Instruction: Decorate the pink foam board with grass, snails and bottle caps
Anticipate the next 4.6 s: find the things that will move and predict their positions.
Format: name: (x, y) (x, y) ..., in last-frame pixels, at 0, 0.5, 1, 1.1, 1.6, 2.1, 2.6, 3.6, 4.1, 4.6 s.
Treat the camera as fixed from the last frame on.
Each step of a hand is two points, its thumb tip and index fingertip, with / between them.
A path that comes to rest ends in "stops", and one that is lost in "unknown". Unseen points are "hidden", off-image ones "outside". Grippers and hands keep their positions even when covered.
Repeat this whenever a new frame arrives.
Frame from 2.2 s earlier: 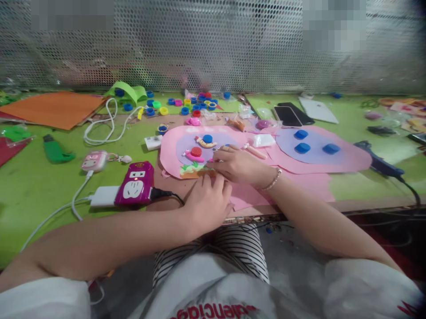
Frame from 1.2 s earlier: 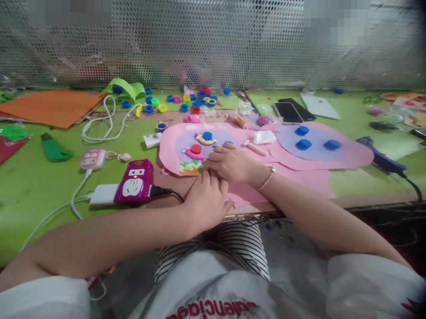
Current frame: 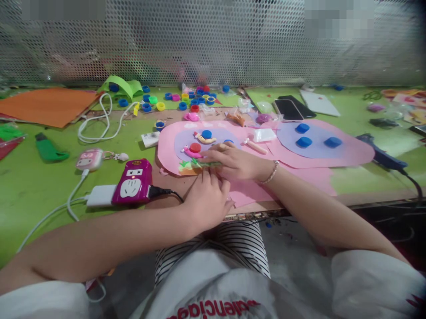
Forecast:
left hand: (232, 200)/(220, 180) (231, 199)/(221, 180) (232, 200)/(221, 179) (231, 200)/(221, 180) (231, 200)/(221, 180) (232, 199)/(221, 181) (231, 199)/(221, 179) (231, 199)/(222, 178) (230, 197)/(221, 187) (241, 177)/(227, 192)
right hand: (217, 165)/(200, 156) (218, 168)/(198, 158) (219, 164)/(201, 154) (217, 166)/(201, 159) (217, 170)/(195, 160) (217, 167)/(201, 161) (220, 162)/(204, 161) (222, 161)/(206, 154) (214, 171)/(203, 166) (237, 142)/(224, 148)

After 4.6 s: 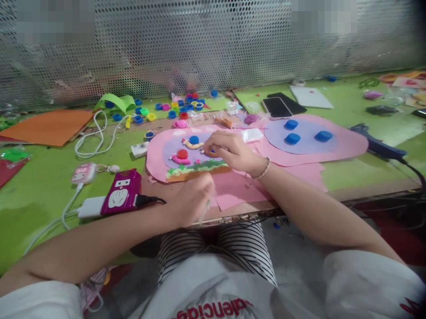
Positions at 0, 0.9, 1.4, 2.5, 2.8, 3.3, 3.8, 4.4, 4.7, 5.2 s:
small clear plastic bag of green clay: (207, 205) (197, 174) (198, 174) (205, 176) (204, 177) hidden hidden hidden hidden hidden
small pinch of dark green clay: hidden hidden hidden hidden (200, 151) (198, 153) (187, 161) (175, 169) (170, 172) (171, 172)
left hand: (216, 181)/(209, 196) (189, 154)/(202, 159) (193, 157)/(197, 165) unknown
right hand: (214, 147)/(204, 153) (204, 167)/(196, 165) (208, 165)/(200, 170) (201, 164)/(202, 168) (204, 149)/(206, 151) (200, 149)/(196, 149) (195, 162)/(194, 164) (182, 167)/(180, 172) (183, 171)/(174, 176) (189, 171)/(174, 170)

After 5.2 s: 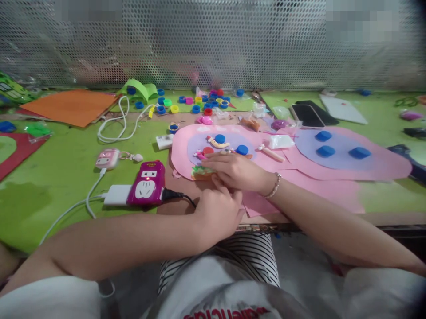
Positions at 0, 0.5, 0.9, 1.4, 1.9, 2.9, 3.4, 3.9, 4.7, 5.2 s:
right hand: (217, 170)/(201, 168) (216, 173)/(201, 168) (214, 175)/(198, 172) (213, 172)/(197, 165) (213, 175)/(198, 172) (213, 173)/(198, 167) (212, 175)/(201, 173) (214, 176)/(208, 175) (216, 173)/(202, 168) (220, 172)/(202, 171)

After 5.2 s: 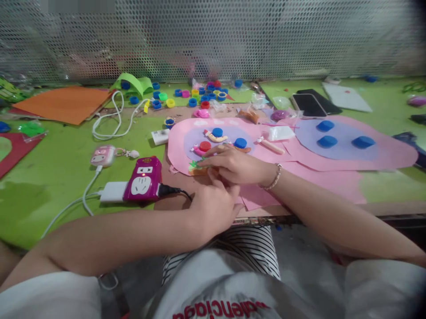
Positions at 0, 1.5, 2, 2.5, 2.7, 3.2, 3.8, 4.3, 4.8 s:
right hand: (217, 166)/(198, 166) (221, 172)/(217, 170) unknown

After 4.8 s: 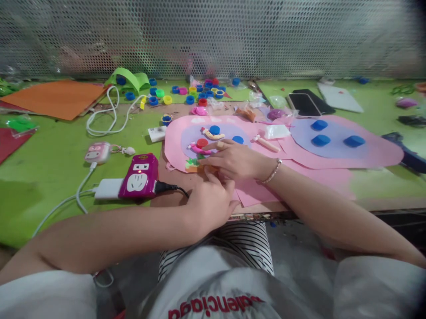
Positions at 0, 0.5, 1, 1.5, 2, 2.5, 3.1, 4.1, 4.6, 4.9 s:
right hand: (214, 170)/(200, 165) (207, 167)/(192, 159) (208, 168)/(192, 165) (211, 169)/(196, 164) (207, 171)/(191, 167) (205, 168)/(186, 158) (206, 169)/(190, 161) (209, 169)/(191, 154) (209, 168)/(193, 156) (209, 169)/(192, 160)

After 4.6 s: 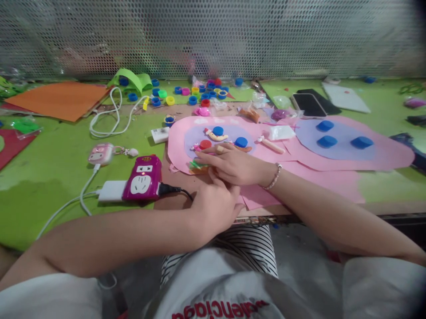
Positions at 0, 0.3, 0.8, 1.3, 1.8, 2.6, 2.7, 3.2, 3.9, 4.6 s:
left hand: (241, 202)/(228, 185) (240, 203)/(227, 188) (239, 202)/(225, 183) (240, 199)/(230, 181) (240, 199)/(230, 181) (241, 199)/(227, 178) (241, 199)/(227, 178) (240, 198)/(228, 177) (243, 257)/(216, 240) unknown
right hand: (213, 170)/(197, 158) (213, 171)/(196, 161) (246, 153)/(225, 147) (236, 170)/(220, 161) (235, 170)/(221, 163) (239, 170)/(221, 162) (238, 170)/(220, 162) (239, 160)/(228, 157) (242, 144)/(251, 154) (241, 150)/(250, 158)

